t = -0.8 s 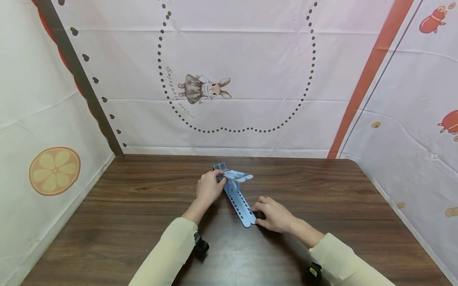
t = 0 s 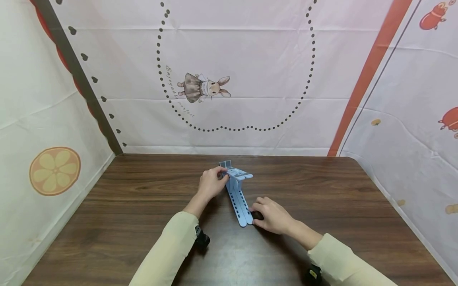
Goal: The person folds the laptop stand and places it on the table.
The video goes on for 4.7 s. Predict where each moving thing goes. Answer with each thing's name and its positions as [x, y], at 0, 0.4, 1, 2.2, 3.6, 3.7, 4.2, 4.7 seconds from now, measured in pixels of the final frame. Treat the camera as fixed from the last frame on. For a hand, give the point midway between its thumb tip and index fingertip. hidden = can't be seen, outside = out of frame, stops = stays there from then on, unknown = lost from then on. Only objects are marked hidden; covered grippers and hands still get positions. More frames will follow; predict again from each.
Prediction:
left hand: [225, 173] [227, 172] [228, 171] [226, 171] [229, 182] stops
right hand: [248, 218] [246, 218] [242, 217] [239, 216] [238, 185] stops

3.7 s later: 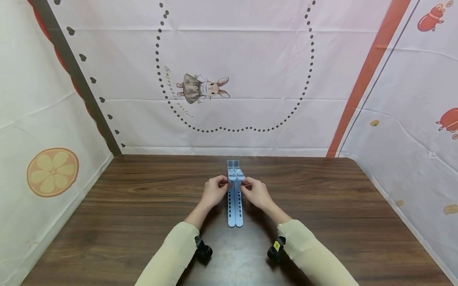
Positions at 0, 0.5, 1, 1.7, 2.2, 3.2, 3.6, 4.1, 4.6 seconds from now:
left hand: [227, 183] [228, 184] [228, 182] [227, 181] [226, 177] [225, 173] [225, 176] [225, 185] [225, 189]
right hand: [237, 186] [238, 185] [237, 183] [237, 182] [239, 178] [239, 175] [238, 177] [238, 184] [238, 188]

